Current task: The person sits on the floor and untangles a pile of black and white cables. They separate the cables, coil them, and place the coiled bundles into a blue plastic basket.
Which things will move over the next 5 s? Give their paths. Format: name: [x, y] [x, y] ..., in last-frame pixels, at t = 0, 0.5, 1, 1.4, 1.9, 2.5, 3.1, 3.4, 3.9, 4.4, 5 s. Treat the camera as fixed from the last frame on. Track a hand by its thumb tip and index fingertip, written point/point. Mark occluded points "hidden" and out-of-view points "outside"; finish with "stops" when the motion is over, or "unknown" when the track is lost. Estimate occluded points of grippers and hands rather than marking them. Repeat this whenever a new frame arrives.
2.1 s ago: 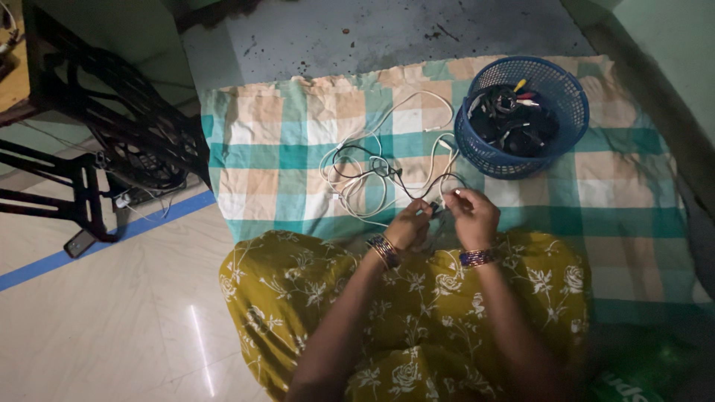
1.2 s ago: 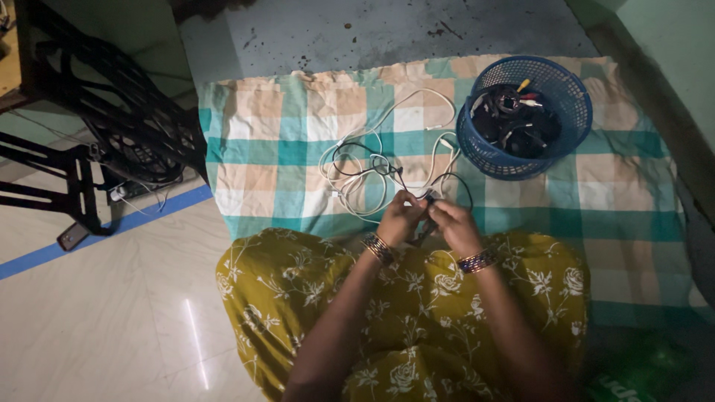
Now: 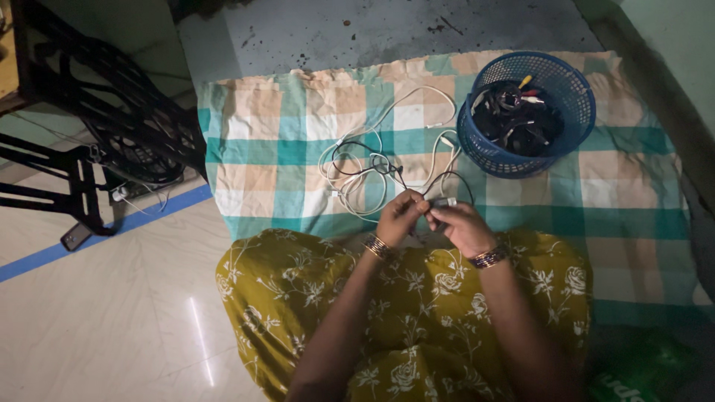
coiled black USB cable: [428, 214] [426, 213] [410, 205] [412, 203] [418, 202] [418, 205] [417, 205] [416, 205] [424, 206] [432, 204] [425, 199]
left hand: [424, 204]/[423, 205] [421, 202]/[423, 201] [398, 186]/[403, 196] [394, 189]/[402, 197] [397, 188]/[406, 201] [402, 192]/[412, 203] [397, 189]/[406, 196] [388, 191]/[402, 198] [407, 192]/[413, 194] [425, 206]/[423, 206] [422, 206]/[421, 201]
right hand: [436, 212]/[429, 209] [427, 210]/[420, 200] [421, 214]/[421, 208] [424, 211]/[427, 205] [433, 207]/[431, 199] [424, 206]/[438, 190] [434, 202]/[435, 191] [433, 204]/[433, 194] [440, 200]/[438, 195] [448, 195]/[447, 187] [439, 198]/[438, 187]

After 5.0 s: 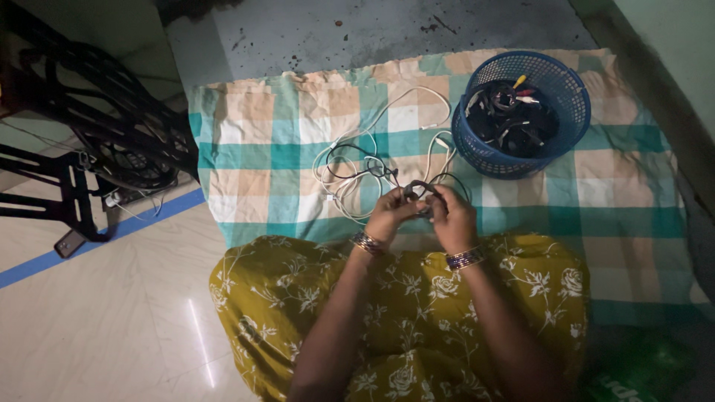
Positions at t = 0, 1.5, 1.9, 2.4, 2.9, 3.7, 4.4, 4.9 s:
coiled black USB cable: [420, 199] [569, 119] [558, 121] [554, 126] hidden hidden hidden hidden
thin black cable: [384, 173] [384, 173] [384, 173] [384, 173] [384, 173] [384, 173] [403, 185] [411, 181]
long white cable: [357, 173] [357, 173] [357, 173] [357, 173] [378, 173] [372, 178] [368, 171] [357, 170]
left hand: [417, 206]/[416, 201] [410, 184]/[418, 180] [412, 185]/[421, 182] [405, 181]/[413, 180] [360, 176]/[364, 172] [401, 189]/[399, 187] [401, 184]/[411, 187] [371, 173]/[381, 168]
right hand: [434, 197]/[433, 186] [564, 108]/[563, 110] [558, 112]/[563, 107] [556, 123]/[557, 108] [453, 184]/[451, 172] [451, 184]/[448, 180] [417, 205]/[415, 197] [435, 189]/[431, 184]

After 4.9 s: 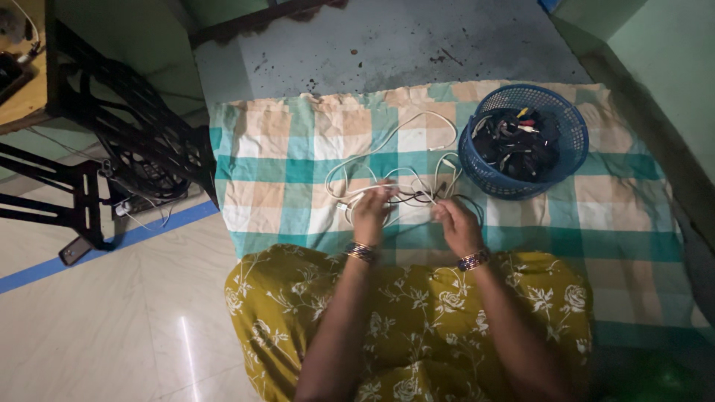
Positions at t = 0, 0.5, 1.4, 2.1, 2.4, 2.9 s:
thin black cable: [416, 200] [428, 211] [414, 215] stops
left hand: [378, 191]/[388, 187] [403, 199]/[412, 211] [395, 196]/[407, 201] [414, 208]/[421, 208] [389, 195]/[399, 199] [385, 194]/[395, 198]
right hand: [439, 208]/[434, 203] [427, 221]/[411, 208] [420, 222]/[415, 218] [426, 224]/[416, 213] [436, 222]/[429, 222] [430, 225]/[427, 225]

